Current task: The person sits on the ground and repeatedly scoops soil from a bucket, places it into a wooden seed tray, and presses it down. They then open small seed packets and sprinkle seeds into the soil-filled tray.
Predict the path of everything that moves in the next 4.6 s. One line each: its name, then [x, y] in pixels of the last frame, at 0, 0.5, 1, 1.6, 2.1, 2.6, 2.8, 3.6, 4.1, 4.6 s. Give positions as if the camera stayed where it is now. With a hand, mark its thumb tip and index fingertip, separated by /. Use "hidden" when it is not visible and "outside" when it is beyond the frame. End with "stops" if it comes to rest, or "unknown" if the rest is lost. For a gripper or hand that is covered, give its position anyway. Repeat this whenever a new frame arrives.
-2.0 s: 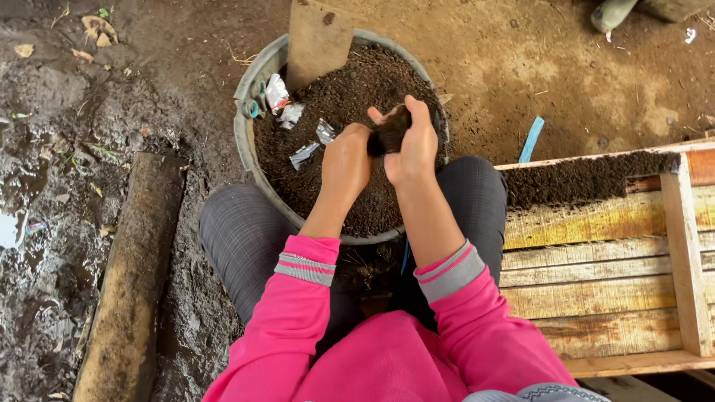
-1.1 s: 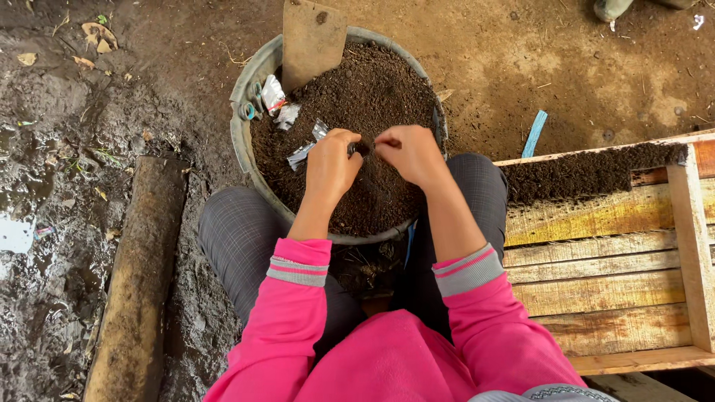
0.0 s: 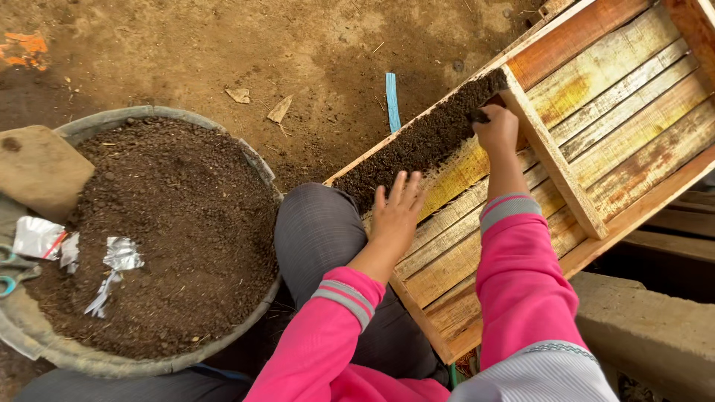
small clear plastic seedling bag: [123, 254] [123, 254] [119, 260] [128, 236] [91, 264] [143, 243] [164, 232] [242, 216] [485, 112] hidden
left hand: [398, 224]/[423, 193] [412, 203]/[415, 186] [94, 277]/[88, 266] [106, 256]/[113, 258] [89, 260]/[109, 268] [109, 269]/[117, 268] [137, 255]/[138, 251] [197, 237]/[181, 234] [404, 224]/[415, 204] [400, 223]/[408, 204]
right hand: [472, 127]/[479, 114] [471, 124]/[469, 114] [146, 259]/[137, 240] [104, 256]/[116, 249] [85, 284]/[90, 274] [167, 247]/[175, 230] [163, 221]/[165, 229] [224, 240]/[218, 220] [479, 123]/[485, 110] [478, 131]/[481, 115]

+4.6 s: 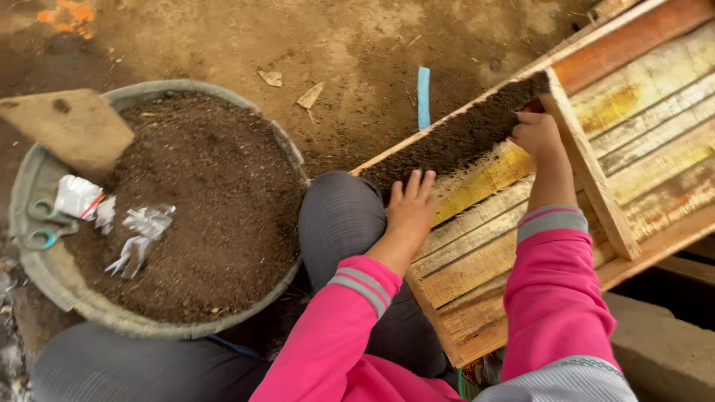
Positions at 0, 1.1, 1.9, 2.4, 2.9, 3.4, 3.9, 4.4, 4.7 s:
small clear plastic seedling bag: [149, 220] [152, 202] [158, 210] [162, 207] [218, 210] [221, 213] [529, 110] [526, 115] hidden
left hand: [420, 215]/[429, 197] [124, 228]/[113, 219] [148, 234]/[114, 220] [129, 231]/[127, 234] [191, 232]/[191, 217] [167, 228]/[159, 219] [433, 207]/[454, 183] [421, 210]/[440, 186] [433, 189]/[444, 169]
right hand: [510, 130]/[515, 113] [155, 208]/[163, 201] [149, 205]/[157, 210] [194, 216]/[215, 208] [192, 174]/[189, 197] [205, 245]/[199, 222] [519, 121]/[537, 109] [518, 126]/[519, 113] [512, 115]/[517, 116]

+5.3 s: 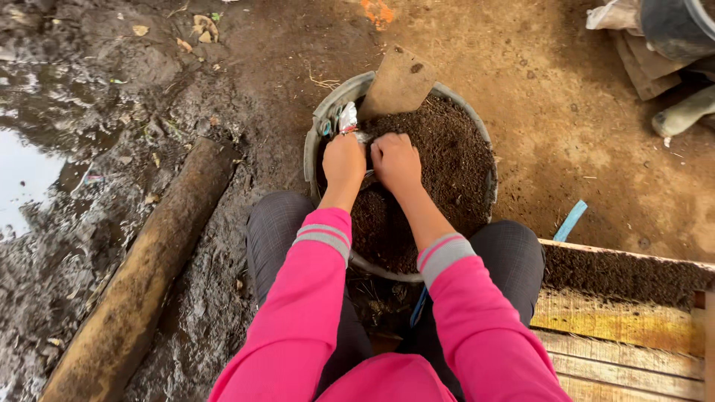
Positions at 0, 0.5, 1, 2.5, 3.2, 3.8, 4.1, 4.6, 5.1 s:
small clear plastic seedling bag: [362, 137] [409, 143] [411, 168] [708, 298] hidden hidden hidden hidden hidden
small clear plastic seedling bag: hidden hidden [391, 148] [391, 148] [391, 148] [393, 151] [412, 155] [422, 154] [427, 166]
left hand: [358, 146]/[351, 142] [409, 147]/[405, 153] [400, 165]/[405, 169] [566, 309]/[602, 307] [583, 264]/[596, 249] [394, 150]/[397, 128] [409, 154]/[404, 157] [421, 158]/[412, 167] [426, 169]/[419, 184]
right hand: [373, 147]/[376, 148] [405, 160]/[408, 154] [402, 183]/[413, 185] [698, 302]/[703, 295] [635, 213]/[623, 200] [396, 164]/[396, 160] [418, 162]/[427, 157] [417, 170]/[425, 166] [434, 169]/[424, 172]

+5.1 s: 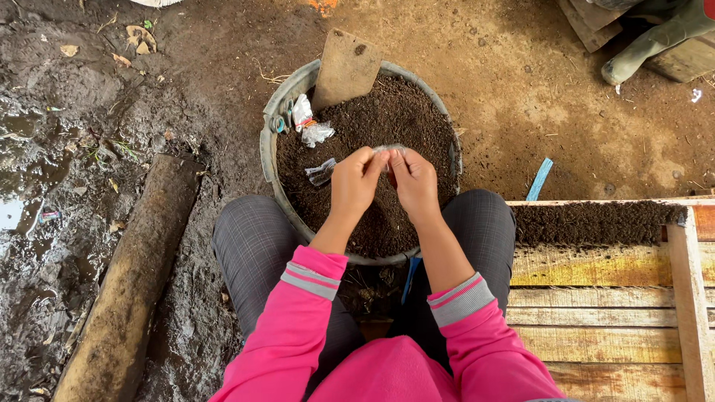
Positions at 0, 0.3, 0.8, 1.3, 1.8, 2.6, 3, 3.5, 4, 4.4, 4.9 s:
small clear plastic seedling bag: [389, 150] [382, 152] [380, 166] [397, 174] [406, 175] [652, 235] [662, 234] hidden hidden hidden hidden
small clear plastic seedling bag: hidden hidden hidden hidden hidden hidden hidden hidden [336, 166] [360, 152] [376, 152]
left hand: [384, 153]/[381, 169] [381, 155]/[378, 171] [362, 160]/[366, 163] [386, 173]/[393, 167] [408, 174]/[410, 163] [545, 260]/[585, 254] [531, 263]/[568, 254] [460, 168]/[461, 154] [334, 172]/[323, 174] [364, 160]/[358, 167] [368, 154]/[373, 151]
right hand: [394, 152]/[385, 156] [382, 165]/[386, 161] [391, 178]/[401, 177] [437, 140]/[430, 153] [402, 191]/[398, 150] [646, 238]/[658, 231] [662, 242]/[659, 230] [472, 145]/[470, 128] [363, 169]/[365, 169] [369, 159]/[367, 158] [381, 158]/[381, 159]

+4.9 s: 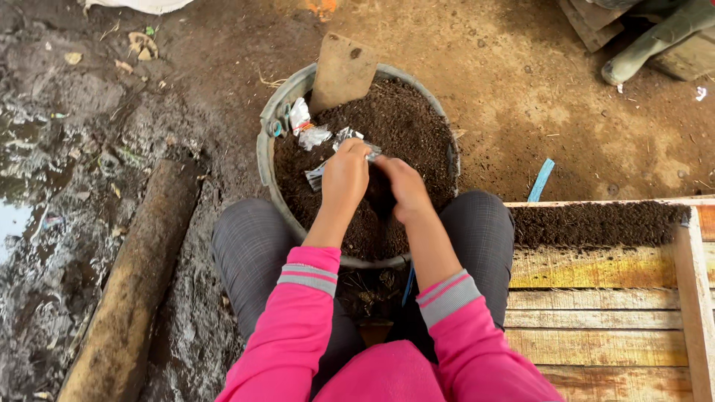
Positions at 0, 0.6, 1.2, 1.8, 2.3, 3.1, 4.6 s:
small clear plastic seedling bag: [372, 152] [390, 168] [674, 237] [677, 238] hidden hidden hidden
small clear plastic seedling bag: [347, 135] [347, 135] [347, 135] [347, 135] [347, 135] [373, 155] [386, 166]
left hand: [363, 154]/[369, 151] [384, 171]/[385, 161] [568, 247]/[584, 233] [538, 263]/[578, 253] [400, 148]/[402, 141] [369, 152]/[357, 128] [384, 172]/[377, 150]
right hand: [377, 158]/[377, 159] [396, 178]/[385, 132] [664, 243]/[677, 239] [666, 243]/[666, 231] [447, 145]/[440, 131] [378, 156]/[378, 159] [394, 147]/[392, 159]

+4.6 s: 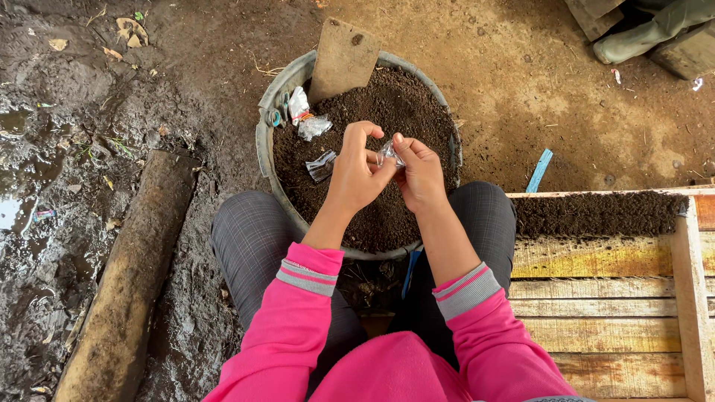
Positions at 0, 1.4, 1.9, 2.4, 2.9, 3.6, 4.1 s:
small clear plastic seedling bag: [390, 153] [490, 165] [711, 225] [690, 233] [684, 230] [675, 225] [675, 225]
small clear plastic seedling bag: hidden hidden hidden hidden hidden [319, 121] [358, 147]
left hand: [387, 161]/[380, 137] [453, 150]/[447, 144] [579, 258]/[618, 247] [547, 253]/[571, 243] [566, 217]/[584, 207] [315, 122]/[317, 121] [358, 141]/[351, 149]
right hand: [396, 135]/[394, 147] [456, 175]/[458, 160] [679, 229]/[699, 226] [683, 235]/[675, 231] [668, 202]/[675, 198] [345, 145]/[354, 159] [370, 147]/[369, 149]

